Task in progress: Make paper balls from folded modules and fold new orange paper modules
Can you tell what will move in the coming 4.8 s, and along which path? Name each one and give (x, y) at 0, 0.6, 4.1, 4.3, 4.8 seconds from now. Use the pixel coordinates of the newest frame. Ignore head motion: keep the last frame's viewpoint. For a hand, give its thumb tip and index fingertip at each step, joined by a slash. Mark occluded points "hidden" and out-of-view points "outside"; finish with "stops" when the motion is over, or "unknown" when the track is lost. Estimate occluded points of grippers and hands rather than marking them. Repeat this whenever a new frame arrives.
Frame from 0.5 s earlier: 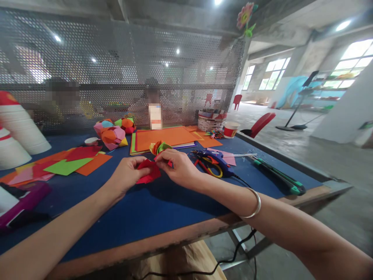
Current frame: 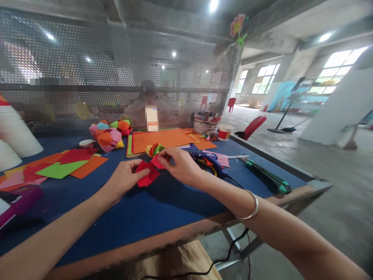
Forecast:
red folded paper module: (150, 170) (149, 166) (141, 162) (142, 161) (147, 162)
blue hot glue gun: (207, 159) (209, 158) (169, 155) (176, 150) (208, 155)
left hand: (156, 171)/(152, 172) (153, 165)/(149, 164) (139, 159)/(138, 159) (138, 158)/(137, 158) (144, 162)/(139, 162)
right hand: (161, 159)/(159, 162) (211, 167)/(217, 169) (163, 164)/(164, 161) (173, 161)/(176, 155) (205, 158)/(216, 167)

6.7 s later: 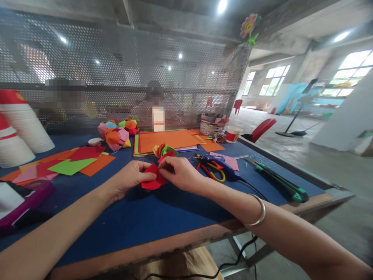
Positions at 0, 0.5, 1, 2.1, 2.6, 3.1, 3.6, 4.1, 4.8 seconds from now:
red folded paper module: (156, 174) (156, 175) (155, 171) (155, 170) (158, 174) (161, 170) (161, 168) (159, 168) (151, 168)
blue hot glue gun: (219, 163) (219, 163) (219, 163) (219, 163) (219, 163) (219, 163) (219, 162) (211, 137) (177, 162)
left hand: (162, 181)/(162, 177) (161, 177)/(161, 176) (159, 168)/(157, 170) (162, 172)/(159, 167) (166, 175)/(162, 171) (166, 172)/(160, 168) (164, 170)/(159, 167) (162, 169)/(158, 166) (155, 166)/(153, 165)
right hand: (161, 171)/(159, 174) (161, 168)/(158, 172) (159, 168)/(165, 176) (161, 171)/(160, 167) (163, 168)/(161, 170) (172, 163)/(173, 170) (225, 171)/(233, 175) (206, 151)/(211, 150) (172, 167)/(176, 168)

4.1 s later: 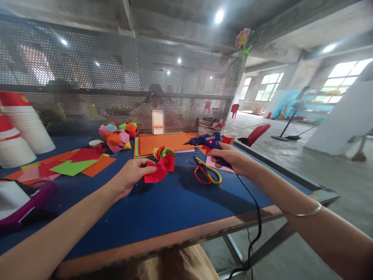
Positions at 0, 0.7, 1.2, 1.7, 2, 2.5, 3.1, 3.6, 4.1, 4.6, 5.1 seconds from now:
red folded paper module: (160, 169) (152, 169) (152, 170) (151, 168) (152, 166) (156, 165) (159, 167) (158, 175) stops
blue hot glue gun: (208, 141) (176, 164) (176, 164) (176, 163) (178, 164) (200, 156) (215, 163) (216, 166) stops
left hand: (162, 170)/(158, 167) (156, 167)/(153, 166) (156, 168)/(154, 167) (156, 166)/(153, 165) (155, 165)/(151, 164) (156, 165)/(150, 162) (159, 168)/(155, 167) (164, 178)/(161, 174) (165, 181)/(163, 178) (164, 183)/(163, 178) (163, 177)/(161, 174)
right hand: (204, 154)/(209, 153) (171, 168)/(175, 169) (171, 169)/(174, 170) (171, 169)/(174, 169) (172, 169)/(174, 169) (198, 163)/(202, 164) (212, 162)/(216, 166) (156, 171)/(165, 174) (160, 175)/(164, 178) (162, 175)/(165, 178) (163, 174)/(164, 179)

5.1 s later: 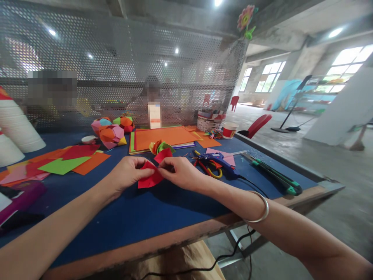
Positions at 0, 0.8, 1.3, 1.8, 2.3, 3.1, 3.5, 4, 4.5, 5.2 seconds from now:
red folded paper module: (154, 172) (156, 165) (158, 166) (157, 169) (157, 168) (156, 170) (156, 166) (154, 165) (147, 163) (145, 164)
blue hot glue gun: (216, 160) (216, 160) (216, 160) (216, 160) (216, 160) (216, 160) (216, 159) (216, 144) (166, 136) (168, 155)
left hand: (158, 173)/(157, 170) (156, 164)/(151, 160) (166, 172)/(163, 163) (162, 173)/(158, 169) (161, 173)/(157, 171) (162, 171)/(158, 170) (154, 166)/(153, 166) (153, 167)/(150, 166) (144, 162)/(143, 163) (145, 163)/(144, 163)
right hand: (159, 170)/(161, 175) (152, 177)/(164, 181) (166, 166)/(162, 167) (162, 170)/(161, 167) (159, 171)/(162, 169) (162, 162)/(161, 167) (220, 158)/(227, 163) (217, 160)/(220, 158) (163, 151)/(171, 157) (164, 165)/(167, 167)

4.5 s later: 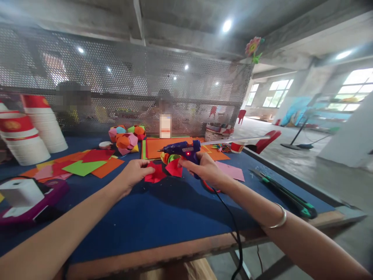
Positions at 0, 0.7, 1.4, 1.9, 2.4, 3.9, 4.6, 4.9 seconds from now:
red folded paper module: (161, 171) (159, 172) (159, 172) (158, 170) (160, 168) (163, 178) (164, 180) (165, 182)
blue hot glue gun: (184, 149) (183, 165) (183, 165) (184, 165) (189, 166) (226, 174) stops
left hand: (159, 171)/(157, 171) (159, 171)/(157, 171) (160, 171)/(157, 171) (159, 168)/(156, 169) (159, 165)/(152, 165) (168, 176)/(164, 176) (170, 179)/(166, 180) (168, 182)/(167, 180)
right hand: (178, 162)/(184, 168) (177, 174)/(179, 177) (177, 174)/(177, 176) (178, 173)/(179, 175) (183, 175)/(189, 178) (160, 169)/(171, 175) (167, 176)/(175, 183) (170, 177)/(173, 183)

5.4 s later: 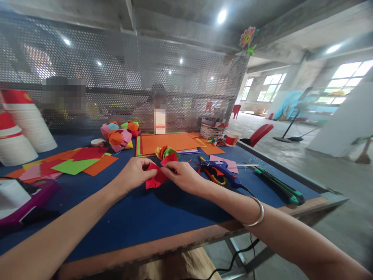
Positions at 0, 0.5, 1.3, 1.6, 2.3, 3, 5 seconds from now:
blue hot glue gun: (219, 167) (219, 167) (219, 167) (219, 167) (219, 167) (219, 167) (178, 162)
left hand: (159, 173)/(159, 174) (163, 173)/(162, 172) (158, 168)/(161, 165) (151, 165)/(155, 158) (163, 174)/(162, 175) (165, 174)/(164, 174) unknown
right hand: (161, 170)/(169, 179) (167, 175)/(170, 178) (165, 166)/(168, 175) (160, 178)/(166, 180) (166, 170)/(164, 171) (168, 169)/(164, 171) (172, 171)/(172, 172)

